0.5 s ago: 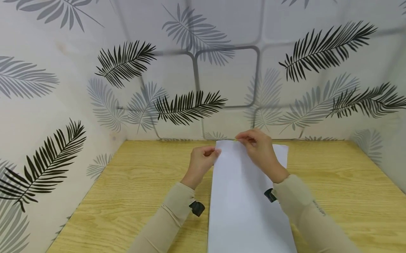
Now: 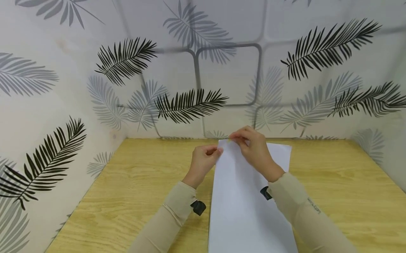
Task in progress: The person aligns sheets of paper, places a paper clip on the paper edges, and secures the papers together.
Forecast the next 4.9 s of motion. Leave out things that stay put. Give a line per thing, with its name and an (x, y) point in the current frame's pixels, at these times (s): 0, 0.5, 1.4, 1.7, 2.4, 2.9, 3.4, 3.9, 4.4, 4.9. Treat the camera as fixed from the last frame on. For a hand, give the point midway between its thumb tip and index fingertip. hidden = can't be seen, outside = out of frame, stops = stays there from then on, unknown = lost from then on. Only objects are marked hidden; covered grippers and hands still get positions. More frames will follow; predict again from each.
small yellow-green paper clip: (229, 138) (230, 138) (231, 140) (231, 141) (230, 142) (228, 143) (225, 144) (223, 145) (219, 143) (212, 140)
left hand: (222, 147) (224, 147) (227, 148) (226, 148) (226, 148) (226, 148) (226, 148) (223, 148) (219, 147) (213, 145)
right hand: (230, 138) (231, 137) (232, 138) (231, 140) (229, 141) (228, 142) (230, 143) (275, 130) (278, 152) (269, 168)

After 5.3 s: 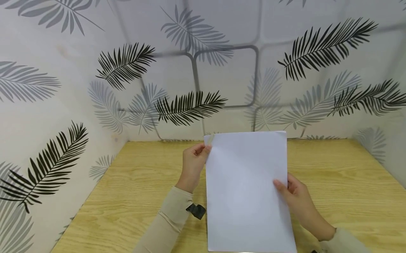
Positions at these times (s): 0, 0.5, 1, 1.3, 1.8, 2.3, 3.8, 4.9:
stack of white paper sheets: (248, 190) (250, 189) (251, 180) (249, 176) (246, 174) (243, 173) (238, 180) (238, 184)
small yellow-green paper clip: (211, 138) (213, 137) (218, 129) (216, 128) (216, 126) (213, 128) (213, 142) (212, 147)
left hand: (212, 144) (218, 150) (214, 164) (214, 162) (213, 160) (212, 159) (212, 161) (214, 168)
right hand: (268, 173) (270, 171) (273, 164) (271, 162) (269, 161) (266, 162) (260, 167) (259, 171)

